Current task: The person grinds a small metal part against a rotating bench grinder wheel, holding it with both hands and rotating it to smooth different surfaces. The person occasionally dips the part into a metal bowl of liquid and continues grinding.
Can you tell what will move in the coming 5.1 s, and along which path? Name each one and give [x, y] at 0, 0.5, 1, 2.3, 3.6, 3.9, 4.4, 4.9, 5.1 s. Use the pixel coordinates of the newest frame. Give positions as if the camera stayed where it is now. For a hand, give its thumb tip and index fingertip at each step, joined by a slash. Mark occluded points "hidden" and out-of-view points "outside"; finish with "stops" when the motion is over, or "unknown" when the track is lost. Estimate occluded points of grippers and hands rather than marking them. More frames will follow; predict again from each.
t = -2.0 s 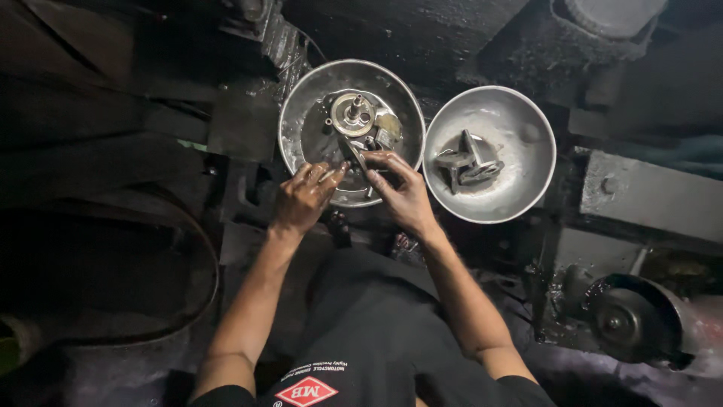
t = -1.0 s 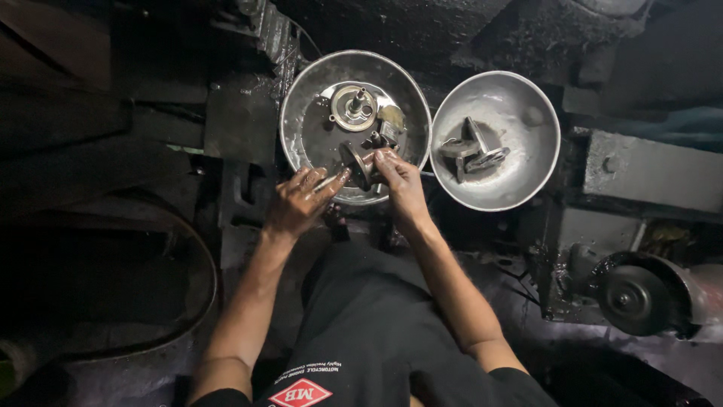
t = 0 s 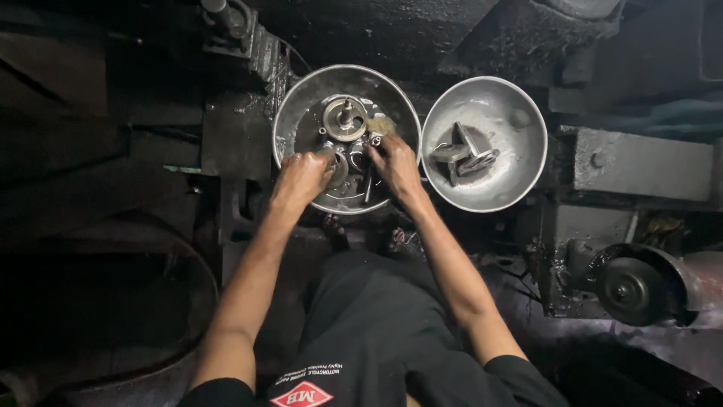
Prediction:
steel crankshaft half with round web and shaft: [363, 153] [363, 141] [370, 156] [349, 126] hidden [539, 279] [552, 311] [558, 308] [561, 299]
oily steel crankshaft half with slim shaft: [333, 168] [339, 154] stops
left hand: [331, 172]/[329, 161] [358, 172]/[338, 129] [384, 191]/[367, 120] [350, 120]/[331, 118] [450, 224]/[449, 216] [536, 268]/[553, 266] [564, 332]/[585, 302] [546, 292]/[543, 286] [544, 287]/[545, 283]
right hand: [370, 148]/[379, 142] [392, 138]/[385, 134] [407, 155]/[390, 150] [443, 201]/[432, 199] [517, 298]/[505, 292] [517, 289]/[499, 280] [541, 307]/[531, 293] [555, 306]/[571, 292] [554, 298]/[586, 286]

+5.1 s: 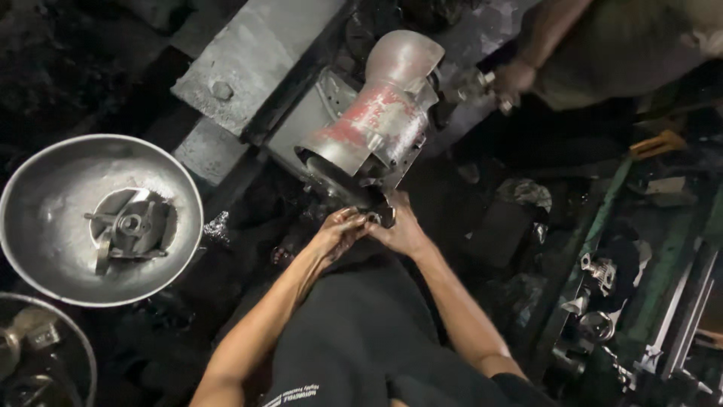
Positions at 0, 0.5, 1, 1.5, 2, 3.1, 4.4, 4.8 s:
steel crankshaft half with round web and shaft: [378, 216] [378, 215] [384, 226] [380, 210] [378, 221] [362, 218] [352, 214] [345, 237]
left hand: [361, 219]/[362, 212] [360, 220]/[364, 215] [367, 222]/[369, 216] [363, 222]/[368, 214] [363, 227]/[368, 217] [354, 239]/[357, 229] [352, 232]/[350, 212] [342, 259]/[332, 226]
right hand: [369, 226]/[377, 190] [365, 225]/[377, 197] [370, 232]/[375, 205] [372, 227]/[382, 196] [375, 230]/[368, 202] [368, 237]/[356, 216] [359, 227]/[355, 226] [349, 257]/[336, 232]

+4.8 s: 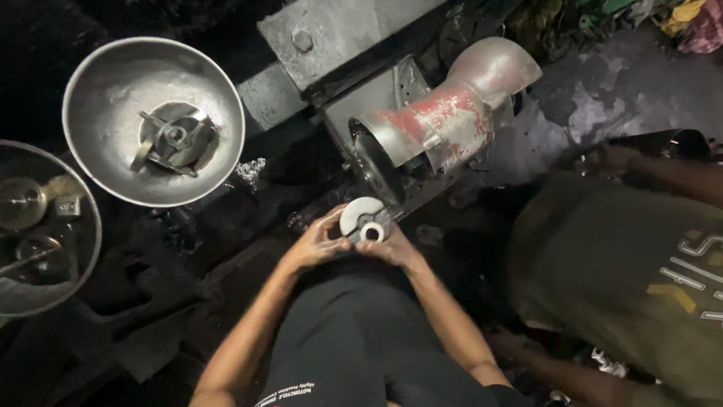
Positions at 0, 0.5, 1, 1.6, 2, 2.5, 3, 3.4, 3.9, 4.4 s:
steel crankshaft half with round web and shaft: [365, 222] [369, 200] [390, 199] [370, 199] [397, 211] [407, 236] [385, 206] [387, 204] [391, 206] [384, 202]
left hand: [354, 242]/[356, 207] [355, 210]/[363, 198] [377, 206]/[384, 200] [358, 210]/[365, 199] [385, 211]/[385, 213] [385, 241]/[399, 220] [369, 200]/[373, 205] [370, 204]/[372, 208] [377, 204]/[378, 208] [370, 199]/[370, 200]
right hand: [362, 242]/[358, 214] [373, 215]/[353, 208] [392, 210]/[385, 209] [374, 215]/[357, 207] [397, 217]/[388, 207] [397, 263]/[398, 230] [375, 207]/[372, 199] [377, 206]/[373, 200] [379, 206]/[376, 201] [377, 202]/[366, 198]

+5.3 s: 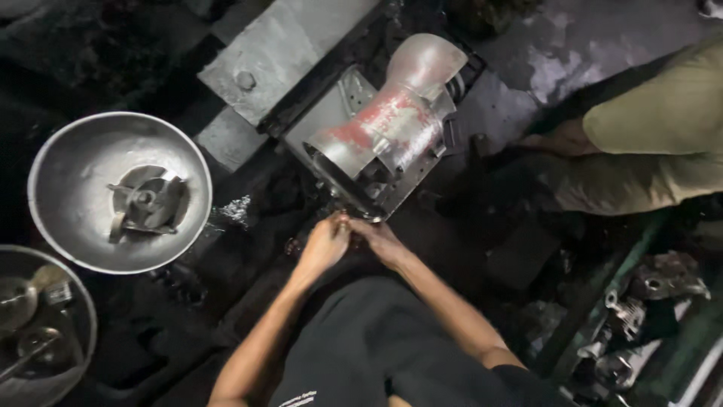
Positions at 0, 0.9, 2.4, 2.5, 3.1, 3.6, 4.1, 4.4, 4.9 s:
steel crankshaft half with round web and shaft: [361, 217] [361, 217] [375, 259] [373, 245] [382, 213] [390, 231] [383, 220] [376, 223] [373, 244]
left hand: [346, 216]/[349, 217] [342, 219]/[349, 230] [362, 284]/[374, 244] [366, 273]/[369, 237] [363, 221]/[371, 213] [369, 245]/[378, 234] [367, 222]/[368, 220] [360, 237]/[369, 225] [353, 247]/[364, 238]
right hand: [351, 218]/[342, 218] [348, 228]/[342, 223] [398, 276]/[366, 249] [391, 254]/[372, 237] [372, 228]/[377, 193] [389, 251]/[389, 219] [376, 226]/[377, 216] [368, 233]/[368, 216] [393, 239]/[375, 224]

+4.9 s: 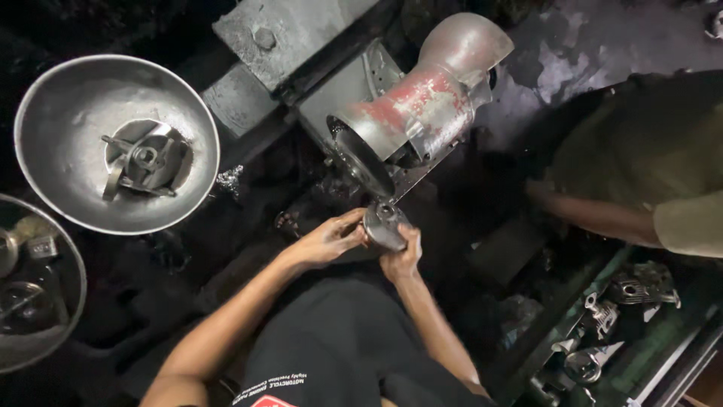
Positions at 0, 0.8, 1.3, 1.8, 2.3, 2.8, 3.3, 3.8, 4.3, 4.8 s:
steel crankshaft half with round web and shaft: [385, 226] [393, 207] [389, 207] [357, 189] [377, 213] [393, 200] [377, 196] [397, 215] [397, 196] [396, 240]
left hand: [368, 227]/[377, 219] [379, 207]/[382, 202] [379, 206]/[378, 207] [344, 195]/[349, 197] [369, 214]/[373, 201] [375, 201]/[370, 197] [355, 191]/[358, 205] [373, 210]/[379, 209] [371, 197]/[376, 198] [373, 231]/[384, 218]
right hand: [405, 223]/[386, 205] [422, 203]/[389, 196] [418, 207]/[389, 197] [394, 184]/[369, 179] [412, 210]/[376, 198] [426, 193]/[381, 191] [419, 188]/[382, 187] [388, 232]/[390, 204] [389, 212]/[397, 173] [421, 219]/[383, 215]

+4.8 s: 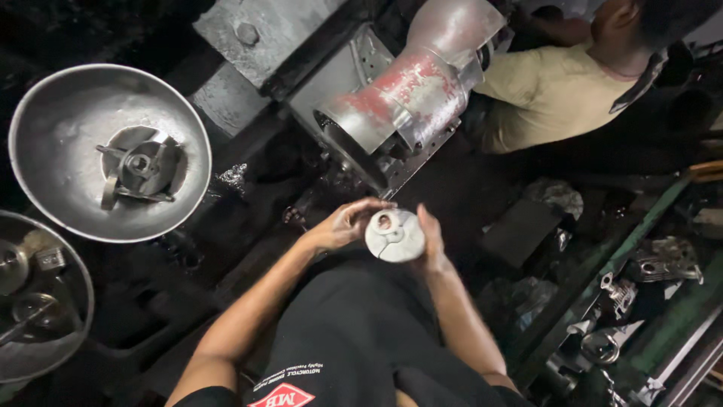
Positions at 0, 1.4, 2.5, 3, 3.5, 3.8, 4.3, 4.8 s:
steel crankshaft half with round web and shaft: [394, 235] [377, 195] [384, 201] [387, 187] [397, 202] [401, 208] [383, 183] [396, 198]
left hand: [371, 228]/[382, 213] [361, 196]/[362, 190] [366, 213]/[369, 194] [367, 201]/[367, 201] [373, 200]/[376, 200] [374, 205]/[380, 206] [362, 193]/[370, 195] [375, 198]/[379, 200]
right hand: [417, 213]/[380, 211] [379, 203]/[366, 200] [386, 212]/[374, 203] [375, 207]/[386, 161] [379, 216]/[389, 194] [377, 223]/[385, 200] [374, 201]/[379, 159] [379, 217]/[396, 182]

